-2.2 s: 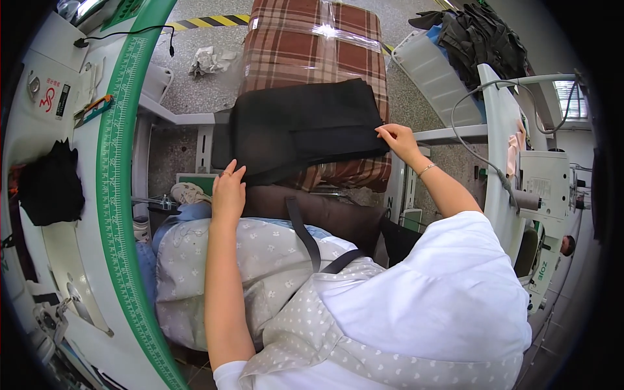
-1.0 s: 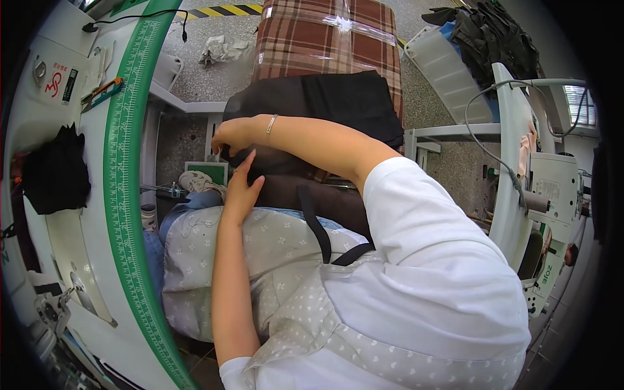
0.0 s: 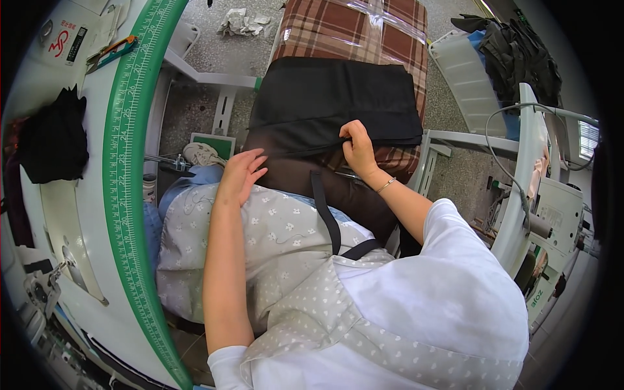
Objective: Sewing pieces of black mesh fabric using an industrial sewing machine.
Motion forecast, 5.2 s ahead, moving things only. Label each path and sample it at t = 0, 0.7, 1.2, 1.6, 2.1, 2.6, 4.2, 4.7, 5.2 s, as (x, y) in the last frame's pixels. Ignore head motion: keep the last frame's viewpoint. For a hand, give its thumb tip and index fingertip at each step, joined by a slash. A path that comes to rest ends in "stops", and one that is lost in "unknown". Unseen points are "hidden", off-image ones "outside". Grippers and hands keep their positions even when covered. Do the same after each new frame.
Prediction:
black mesh panel with sewn strip: (307, 127) (307, 128) (305, 120) (301, 123) (319, 134) (328, 85) hidden hidden (256, 142)
black mesh panel: hidden hidden hidden hidden hidden hidden outside (143, 379) (128, 371)
left hand: (252, 151)/(257, 147) (254, 155)/(258, 156) (258, 159)/(261, 158) (253, 160)/(253, 154) (336, 161)/(284, 107) (247, 125)/(245, 114) (146, 371)/(137, 365) (174, 389)/(173, 388) (151, 347)/(150, 348)
right hand: (350, 142)/(343, 134) (344, 150)/(340, 144) (287, 170)/(274, 140) (307, 147)/(307, 112) (325, 120)/(316, 116) (400, 22)/(387, 11) (156, 282)/(151, 291) (140, 286)/(134, 302) (179, 344)/(140, 321)

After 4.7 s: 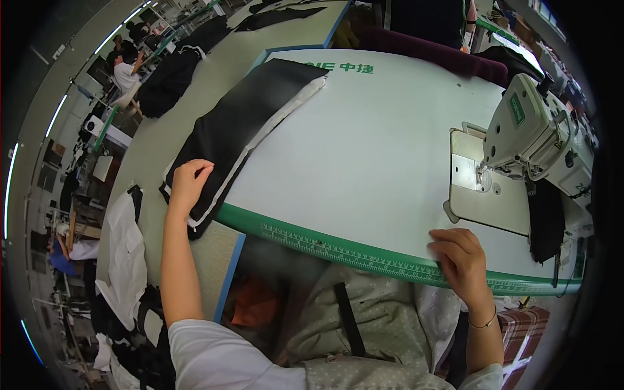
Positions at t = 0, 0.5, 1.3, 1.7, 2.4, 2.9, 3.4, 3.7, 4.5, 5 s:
black mesh panel: (234, 127) (334, 164) (426, 224) (416, 224) (371, 227) stops
black fabric strip: hidden hidden hidden (540, 220) (480, 291) (449, 203) (411, 232) (418, 235) (413, 236) (414, 225)
left hand: (209, 167)/(208, 165) (376, 237)/(375, 235) (420, 247)/(446, 204) (417, 240)/(440, 205) (487, 272)/(497, 256) (448, 163)/(444, 160) (411, 172)/(408, 166) (416, 179)/(413, 170) (408, 173)/(403, 168) (404, 167)/(398, 164)
right hand: (444, 255)/(437, 246) (395, 293)/(410, 238) (458, 315)/(461, 305) (539, 246)/(542, 245) (466, 336)/(491, 317) (441, 262)/(461, 230) (411, 290)/(413, 276) (418, 293)/(421, 276) (413, 301)/(416, 283) (411, 302)/(411, 289)

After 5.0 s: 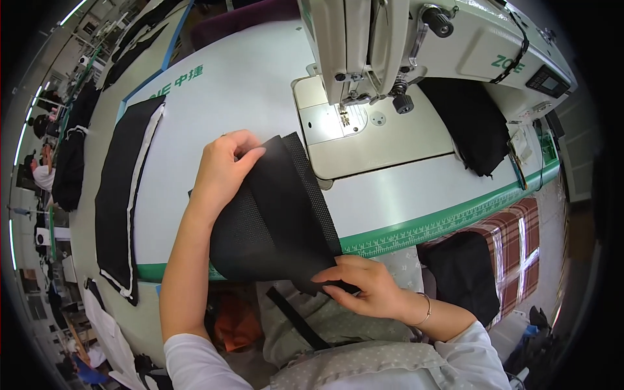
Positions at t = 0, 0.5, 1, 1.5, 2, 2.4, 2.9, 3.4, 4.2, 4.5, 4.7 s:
black mesh panel: (258, 222) (258, 222) (258, 222) (263, 218) (274, 231) (212, 213) (164, 177) (253, 168) (258, 229) (264, 229) (264, 224)
black fabric strip: (291, 210) (306, 209) (304, 208) (305, 212) (312, 222) (188, 180) (207, 206) (305, 200) (281, 198) (292, 196) (297, 183)
left hand: (259, 152)/(254, 152) (278, 142)/(267, 145) (277, 142)/(268, 133) (277, 144)/(270, 138) (269, 153)/(261, 147) (115, 148)/(107, 148) (211, 284)/(203, 284) (314, 269)/(317, 266) (248, 231)/(218, 194) (294, 182)/(294, 158) (308, 164)/(301, 150)
right hand: (328, 289)/(317, 278) (336, 287)/(327, 277) (335, 282)/(326, 267) (337, 269)/(335, 259) (337, 220)/(336, 185) (250, 188)/(263, 184) (219, 128)/(203, 124) (354, 254)/(341, 230) (338, 187)/(334, 182) (336, 185)/(330, 176) (355, 189)/(350, 173)

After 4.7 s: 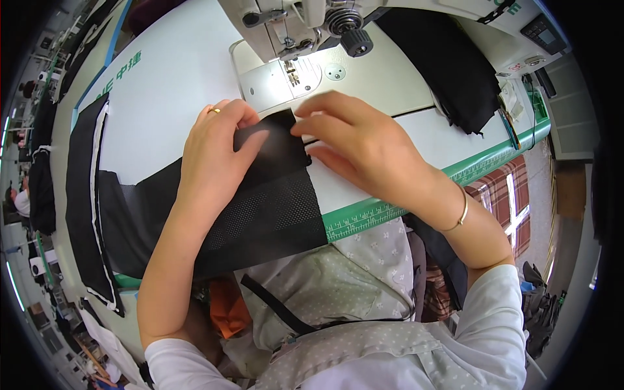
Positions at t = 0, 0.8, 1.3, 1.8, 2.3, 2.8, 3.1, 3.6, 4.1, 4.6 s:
black mesh panel: (224, 210) (229, 200) (226, 196) (222, 192) (220, 191) (217, 186) (216, 184) (217, 182) (214, 180) (218, 169)
black fabric strip: (249, 161) (244, 146) (240, 144) (227, 150) (220, 148) (221, 146) (220, 142) (217, 143) (215, 141) (225, 125)
left hand: (259, 136)/(249, 122) (258, 112)/(238, 113) (266, 118)/(263, 100) (290, 161)/(294, 118) (296, 169)/(288, 113) (312, 177)/(292, 107) (313, 170)/(291, 100) (316, 166)/(291, 99) (311, 159)/(294, 89) (294, 156)/(296, 145)
right hand: (314, 160)/(305, 142) (326, 200)/(312, 164) (327, 197)/(310, 147) (327, 195)/(311, 148) (327, 195)/(312, 148) (330, 131)/(316, 106) (328, 124)/(316, 100) (330, 122)/(311, 95) (331, 115)/(318, 93) (330, 117)/(339, 114)

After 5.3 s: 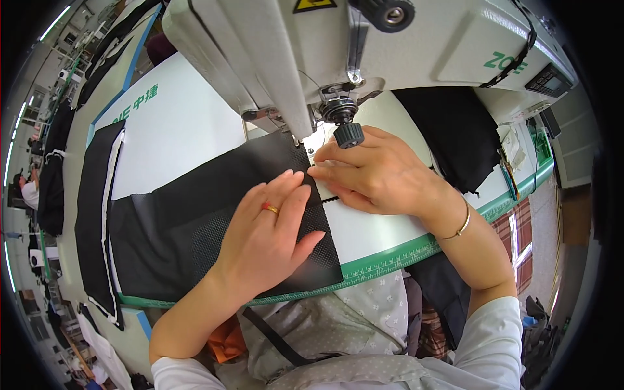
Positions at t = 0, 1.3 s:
black mesh panel: (226, 224) (215, 206)
black fabric strip: (232, 179) (208, 166)
left hand: (305, 229)/(303, 191) (287, 187)/(281, 142)

